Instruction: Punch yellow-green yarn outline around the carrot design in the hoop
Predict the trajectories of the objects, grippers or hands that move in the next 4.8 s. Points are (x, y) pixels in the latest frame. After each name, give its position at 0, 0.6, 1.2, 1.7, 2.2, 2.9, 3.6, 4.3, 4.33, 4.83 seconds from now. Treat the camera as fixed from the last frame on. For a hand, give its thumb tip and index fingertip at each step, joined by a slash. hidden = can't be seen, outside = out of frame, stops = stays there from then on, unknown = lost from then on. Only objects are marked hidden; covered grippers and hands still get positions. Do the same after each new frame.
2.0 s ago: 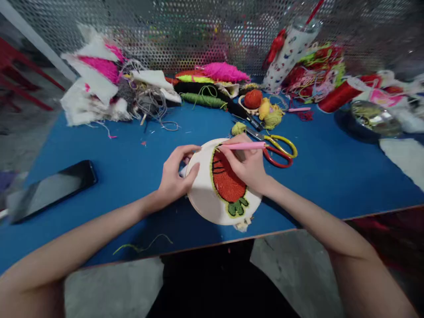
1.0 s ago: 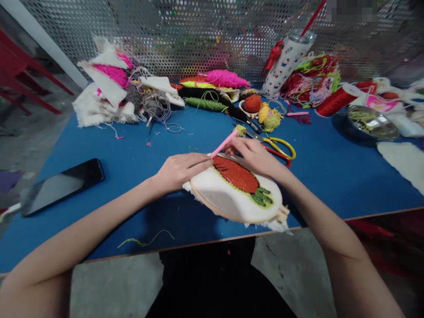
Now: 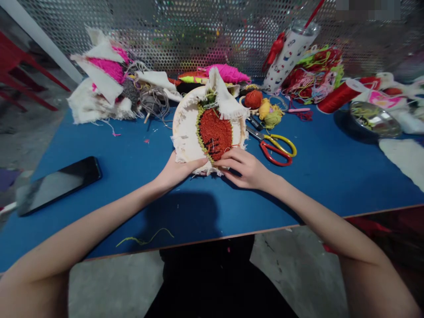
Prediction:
embroidery hoop with carrot design: (209, 129) (215, 122) (215, 119) (214, 120) (215, 122) (215, 122) (214, 120) (216, 121) (216, 121) (220, 157)
right hand: (223, 172)/(215, 169) (222, 170)/(217, 171) (224, 171)/(218, 168) (224, 169)/(215, 169) (219, 171)/(215, 169) (219, 171)/(217, 171) (218, 174)/(218, 173) (220, 168)/(218, 171) (220, 168)/(218, 171) (263, 141)/(259, 148)

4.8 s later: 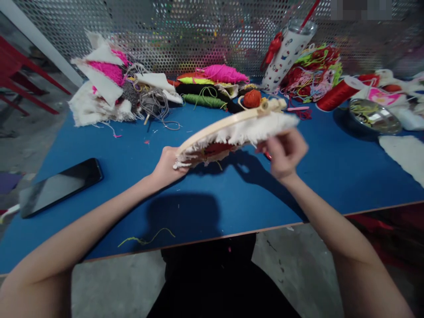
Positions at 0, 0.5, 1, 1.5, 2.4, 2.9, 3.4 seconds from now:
embroidery hoop with carrot design: (220, 156) (224, 187) (223, 187) (223, 186) (226, 186) stops
pink punch needle: hidden (222, 143) (225, 139) (225, 141) (246, 140) (234, 147) (247, 138)
right hand: (261, 139)/(258, 146) (231, 132)/(227, 146) (234, 114)/(227, 122) (224, 132)/(222, 136) (226, 144)/(223, 151) (215, 151)/(215, 156) (228, 140)/(225, 149)

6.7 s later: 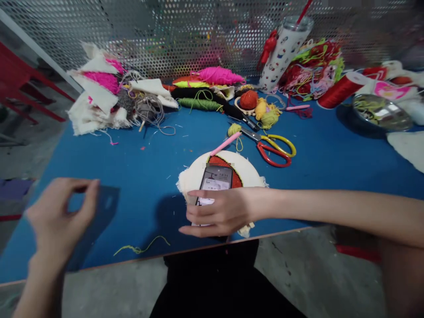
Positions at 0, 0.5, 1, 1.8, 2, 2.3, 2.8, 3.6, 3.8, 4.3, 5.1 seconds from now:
pink punch needle: (225, 143) (225, 143) (225, 143) (225, 143) (225, 143) (225, 143) (225, 144) (234, 147) (243, 144) (238, 152) (237, 141)
black smartphone: (214, 193) (215, 198) (218, 194) (180, 177) (155, 171) (156, 166) stops
right hand: (208, 229)/(187, 233) (245, 192)/(234, 195) (239, 200)/(229, 185) (183, 173)/(194, 195) (156, 153)/(173, 184) (180, 156)/(185, 172) (217, 148)/(220, 152) (220, 153)/(220, 157) (226, 148)/(227, 151) (221, 155)/(221, 157) (217, 152)/(217, 154)

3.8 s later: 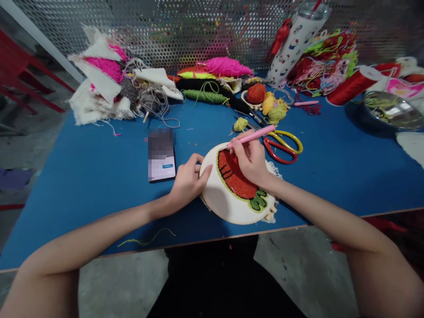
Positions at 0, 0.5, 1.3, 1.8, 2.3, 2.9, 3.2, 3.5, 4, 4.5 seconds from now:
pink punch needle: (252, 136) (247, 145) (247, 133) (253, 131) (239, 134) (254, 129) (245, 130) (242, 128) (234, 139) (235, 137)
left hand: (212, 167)/(206, 169) (213, 168)/(206, 169) (215, 166)/(206, 169) (215, 166)/(205, 169) (215, 167)/(205, 169) (215, 167)/(206, 168) (214, 167)/(206, 169) (213, 167)/(205, 169) (207, 174)/(203, 167) (196, 188)/(171, 155)
right hand: (234, 141)/(233, 144) (228, 148)/(228, 150) (224, 145)/(223, 147) (232, 139)/(230, 143) (222, 144)/(223, 147) (234, 136)/(231, 140) (224, 142)/(227, 146) (222, 140)/(226, 145) (218, 148)/(215, 139) (218, 148)/(217, 146)

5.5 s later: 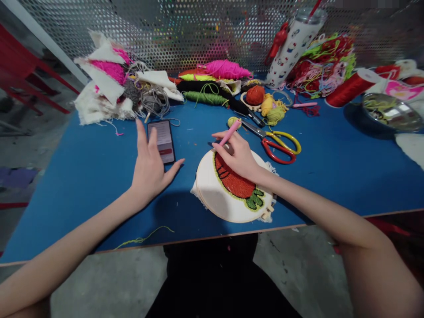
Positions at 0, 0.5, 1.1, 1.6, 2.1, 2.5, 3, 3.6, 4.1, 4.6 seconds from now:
embroidery hoop with carrot design: (234, 184) (227, 184) (226, 182) (224, 182) (223, 182) (221, 182) (222, 182) stops
pink punch needle: (228, 135) (217, 136) (235, 127) (231, 141) (228, 126) (234, 130) (234, 130) (230, 126) (230, 133) (241, 126)
left hand: (184, 165)/(162, 131) (200, 164)/(201, 149) stops
right hand: (214, 145)/(212, 141) (201, 147)/(204, 148) (220, 132)/(220, 139) (214, 146)/(214, 149) (206, 142)/(207, 147) (215, 138)/(214, 145) (214, 137)/(216, 144) (210, 138)/(214, 144) (212, 139)/(215, 144) (223, 129)/(225, 140)

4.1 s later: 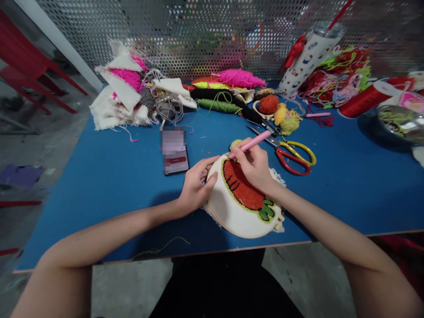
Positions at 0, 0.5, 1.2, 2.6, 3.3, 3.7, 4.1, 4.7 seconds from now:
pink punch needle: (251, 144) (263, 138) (256, 146) (252, 150) (243, 151) (244, 151) (245, 149) (246, 154)
left hand: (218, 172)/(221, 160) (217, 172)/(221, 159) (218, 174)/(222, 160) (219, 175)/(223, 160) (180, 161)/(164, 124) (182, 149)/(172, 117) (203, 163)/(202, 148) (217, 169)/(218, 156)
right hand: (233, 149)/(234, 154) (245, 141)/(244, 150) (233, 151)/(239, 158) (229, 154)/(233, 161) (224, 158)/(221, 155) (225, 158)/(222, 155) (224, 157)/(223, 155) (226, 156)/(226, 160)

